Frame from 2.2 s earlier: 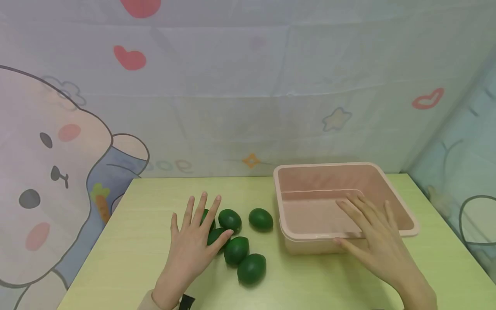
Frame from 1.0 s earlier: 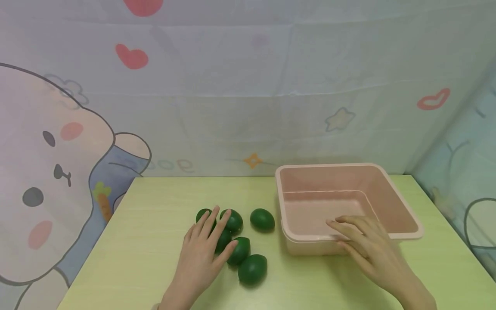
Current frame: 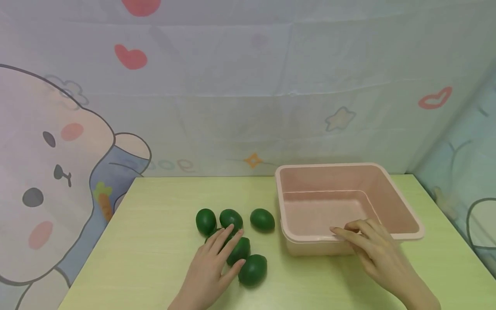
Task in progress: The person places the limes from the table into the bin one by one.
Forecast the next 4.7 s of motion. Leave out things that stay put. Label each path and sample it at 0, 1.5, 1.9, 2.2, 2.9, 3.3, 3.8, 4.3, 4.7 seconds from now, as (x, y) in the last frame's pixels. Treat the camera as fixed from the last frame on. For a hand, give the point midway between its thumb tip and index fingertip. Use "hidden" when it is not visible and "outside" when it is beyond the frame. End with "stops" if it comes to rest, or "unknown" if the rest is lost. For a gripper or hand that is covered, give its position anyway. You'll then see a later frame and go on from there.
green lime: (253, 270) (256, 270) (257, 269) (257, 269) (259, 270) (261, 271) (263, 270) (264, 266) (265, 262)
green lime: (239, 251) (239, 251) (239, 251) (239, 251) (239, 251) (242, 249) (245, 249) (252, 251) (251, 255)
green lime: (217, 238) (217, 238) (217, 238) (217, 238) (217, 238) (222, 243) (225, 246) (229, 251) (229, 251)
left hand: (243, 240) (257, 264) (255, 264) (255, 264) (257, 264) (259, 265) (261, 264) (264, 261) (264, 257)

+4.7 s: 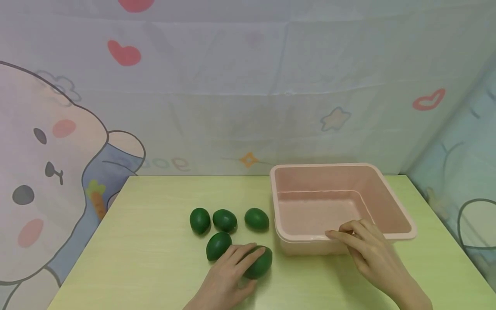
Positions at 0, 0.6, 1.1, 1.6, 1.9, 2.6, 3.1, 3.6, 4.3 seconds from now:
green lime: (259, 262) (259, 250) (256, 230) (261, 217) (268, 213) (285, 196) (298, 184) (311, 175) (327, 170)
left hand: (258, 257) (257, 245) (254, 229) (260, 215) (267, 210) (282, 194) (295, 183) (307, 172) (323, 167)

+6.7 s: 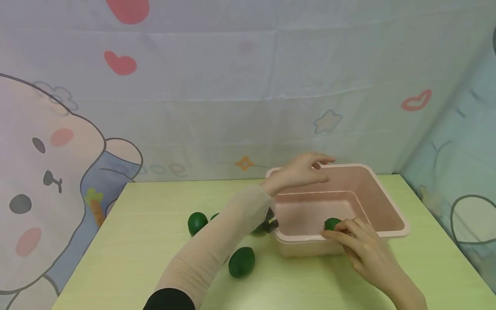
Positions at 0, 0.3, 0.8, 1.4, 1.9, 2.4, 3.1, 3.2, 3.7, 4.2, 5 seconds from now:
left hand: (326, 168) (320, 168) (308, 174) (290, 182) (274, 192) (264, 204) (255, 222) (254, 224) (248, 232) (248, 240) (244, 248)

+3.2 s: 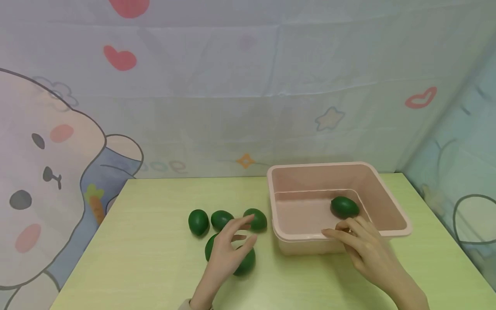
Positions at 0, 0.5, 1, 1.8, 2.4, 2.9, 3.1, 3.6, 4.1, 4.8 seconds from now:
green lime: (243, 261) (243, 261) (243, 261) (243, 260) (244, 260) (244, 260) (243, 260) (244, 256) (245, 249) (245, 235)
left hand: (255, 222) (249, 230) (249, 238) (244, 246) (245, 249) (245, 249) (245, 249) (245, 246) (246, 238) (246, 225)

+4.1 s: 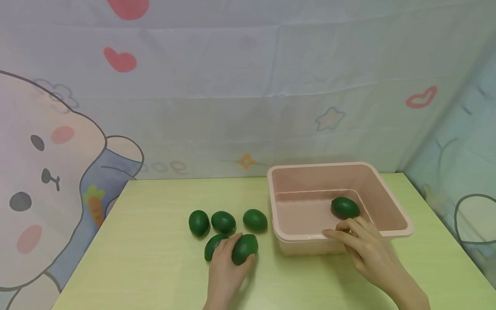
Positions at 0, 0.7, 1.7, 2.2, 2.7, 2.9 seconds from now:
green lime: (245, 250) (246, 236) (253, 206) (262, 190) (277, 184) (282, 180)
left hand: (246, 238) (247, 226) (254, 198) (263, 185) (278, 178) (283, 176)

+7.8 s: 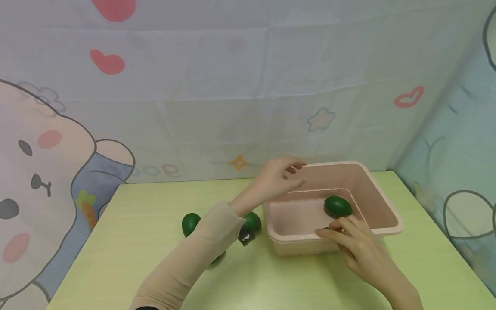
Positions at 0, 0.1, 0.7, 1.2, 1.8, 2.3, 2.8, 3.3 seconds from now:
left hand: (301, 171) (299, 171) (285, 177) (275, 185) (256, 200) (240, 212) (230, 221) (222, 229)

